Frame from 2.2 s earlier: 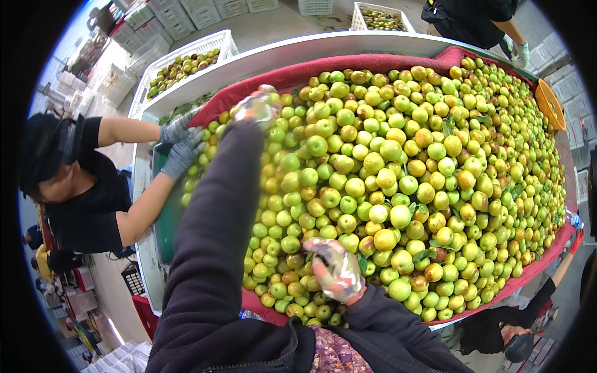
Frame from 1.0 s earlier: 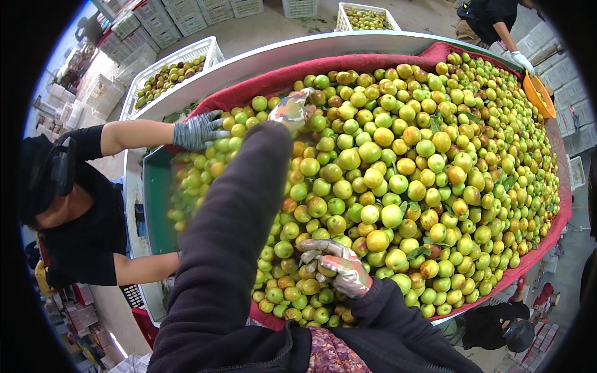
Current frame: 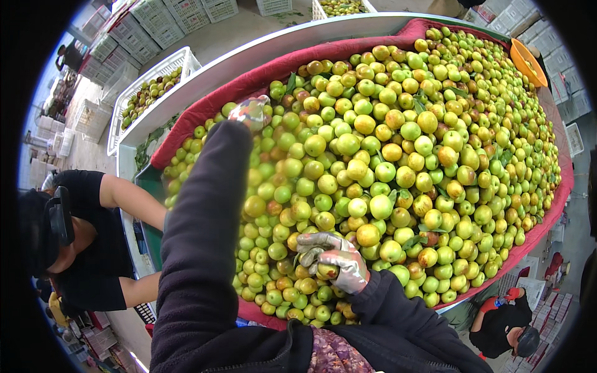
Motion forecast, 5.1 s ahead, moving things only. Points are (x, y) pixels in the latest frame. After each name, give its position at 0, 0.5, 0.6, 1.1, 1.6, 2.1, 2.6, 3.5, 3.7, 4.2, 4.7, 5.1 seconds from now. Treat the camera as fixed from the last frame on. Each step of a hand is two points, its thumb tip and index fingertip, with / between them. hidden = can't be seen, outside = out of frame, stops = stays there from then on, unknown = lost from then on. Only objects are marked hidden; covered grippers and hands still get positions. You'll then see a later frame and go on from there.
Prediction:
handful of green-red jujubes: (326, 269) (330, 269) (330, 272) (337, 264) (334, 266) (328, 268) (325, 267) (323, 270) (323, 269) (324, 270) (325, 261) (324, 261)
left hand: (266, 116)/(265, 100) (285, 118)/(292, 116) (282, 103)/(282, 100) (296, 112)/(312, 98) (236, 161)/(238, 155) (257, 152)/(260, 147) (289, 118)/(290, 108) (285, 190)/(275, 177) (285, 190)/(279, 182) (242, 151)/(236, 148) (254, 239)/(245, 230) (244, 206)/(239, 202)
right hand: (323, 257)/(303, 238) (320, 242)/(301, 239) (319, 245)/(302, 243) (339, 231)/(324, 247) (331, 238)/(308, 229) (324, 259)/(316, 252) (323, 239)/(300, 241) (320, 245)/(296, 234) (320, 242)/(295, 234) (320, 246)/(298, 243) (327, 236)/(302, 239) (327, 234)/(301, 238)

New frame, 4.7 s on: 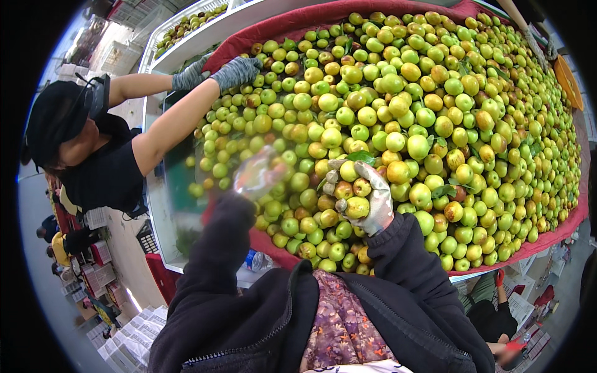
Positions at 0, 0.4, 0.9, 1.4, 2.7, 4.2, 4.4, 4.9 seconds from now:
handful of green-red jujubes: (354, 191) (352, 191) (353, 189) (392, 176) (395, 161) (372, 252) (382, 268) (409, 276)
left hand: (280, 166)/(271, 156) (275, 133)/(270, 129) (301, 150)/(308, 138) (278, 154)/(274, 142) (281, 173)/(285, 157) (344, 230)/(348, 215) (338, 214)/(344, 194) (323, 149)/(323, 144)
right hand: (360, 164)/(334, 164) (361, 163)/(333, 163) (370, 163)/(331, 155) (416, 150)/(382, 136) (420, 141)/(386, 125) (405, 235)/(373, 220) (416, 250)/(380, 235) (438, 261)/(414, 248)

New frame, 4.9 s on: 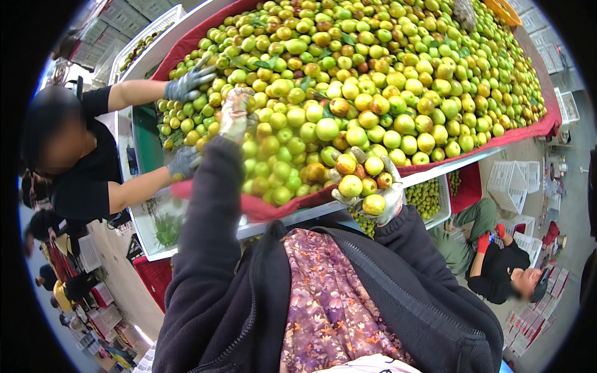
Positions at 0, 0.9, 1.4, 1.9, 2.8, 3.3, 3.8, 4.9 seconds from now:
handful of green-red jujubes: (363, 181) (330, 213) (265, 274) hidden hidden hidden hidden hidden
handful of green-red jujubes: hidden hidden hidden hidden (294, 101) (293, 111) (293, 121) (296, 124)
left hand: (254, 94)/(255, 93) (228, 201)/(252, 175) (244, 284)/(240, 280) (248, 168)/(244, 151) (234, 39)/(231, 34) (246, 83)/(240, 71) (273, 86)/(269, 71) (242, 85)/(250, 83)
right hand: (388, 157)/(354, 148) (335, 175)/(300, 192) (265, 261)/(269, 263) (280, 131)/(268, 129) (282, 84)/(268, 88) (277, 113)/(254, 114) (281, 110)/(262, 109) (282, 89)/(264, 102)

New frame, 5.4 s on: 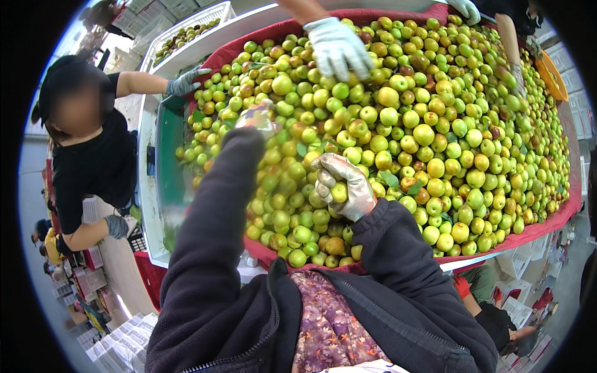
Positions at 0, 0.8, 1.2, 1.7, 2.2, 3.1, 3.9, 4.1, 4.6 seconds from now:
handful of green-red jujubes: (339, 192) (338, 177) (335, 179) (336, 173) (336, 176) (352, 156) (361, 151) stops
left hand: (279, 123)/(269, 103) (267, 76)/(262, 78) (258, 74)/(258, 75) (328, 82)/(322, 59) (242, 139)/(238, 126) (305, 94)/(314, 103) (268, 116)/(269, 102) (266, 115)/(257, 108) (287, 56)/(278, 42)
right hand: (331, 159)/(318, 164) (346, 152)/(331, 151) (339, 150)/(316, 145) (339, 152)/(316, 141) (339, 153)/(314, 150) (369, 135)/(341, 123) (384, 132)/(352, 120) (381, 132)/(349, 117) (389, 131)/(354, 114)

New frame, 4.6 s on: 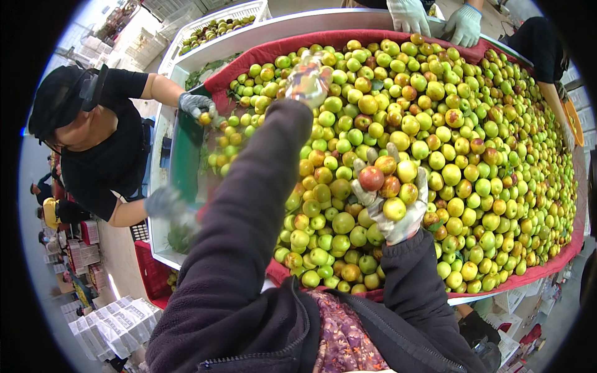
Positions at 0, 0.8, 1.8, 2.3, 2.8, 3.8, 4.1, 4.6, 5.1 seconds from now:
handful of green-red jujubes: (390, 185) (382, 185) (353, 197) (263, 331) hidden hidden hidden hidden hidden
left hand: (328, 70)/(319, 53) (280, 133)/(288, 133) (218, 240)/(219, 229) (210, 342)/(206, 332) (338, 261)/(341, 238) (273, 160)/(275, 149) (325, 205)/(329, 190) (355, 201)/(357, 196) (295, 157)/(300, 143)
right hand: (424, 169)/(392, 147) (415, 169)/(377, 151) (373, 175)/(333, 175) (258, 313)/(257, 319) (381, 195)/(359, 185) (413, 167)/(399, 148) (410, 161)/(397, 146) (409, 161)/(395, 146) (382, 169)/(365, 158)

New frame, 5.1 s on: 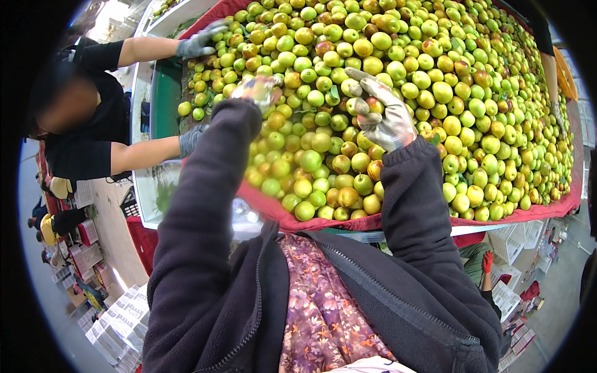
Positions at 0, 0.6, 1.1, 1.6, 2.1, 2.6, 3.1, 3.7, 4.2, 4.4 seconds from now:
handful of green-red jujubes: (366, 105) (355, 132) (359, 126) (374, 111) (387, 147) (398, 187) (406, 227) (454, 225) (452, 236) (451, 231)
left hand: (276, 88)/(281, 74) (296, 87)/(308, 79) (260, 82)/(264, 87) (345, 58)/(349, 40) (346, 42)/(347, 31) (352, 56)/(350, 41) (336, 69)/(331, 63) (351, 116)/(358, 117) (282, 97)/(284, 101) (329, 98)/(335, 96)
right hand: (369, 80)/(350, 72) (351, 124)/(325, 89) (347, 101)/(335, 93) (377, 88)/(360, 78) (406, 189)/(400, 173) (366, 184)/(365, 160) (417, 199)/(393, 182) (468, 209)/(456, 197) (466, 219)/(452, 210) (464, 213)/(448, 204)

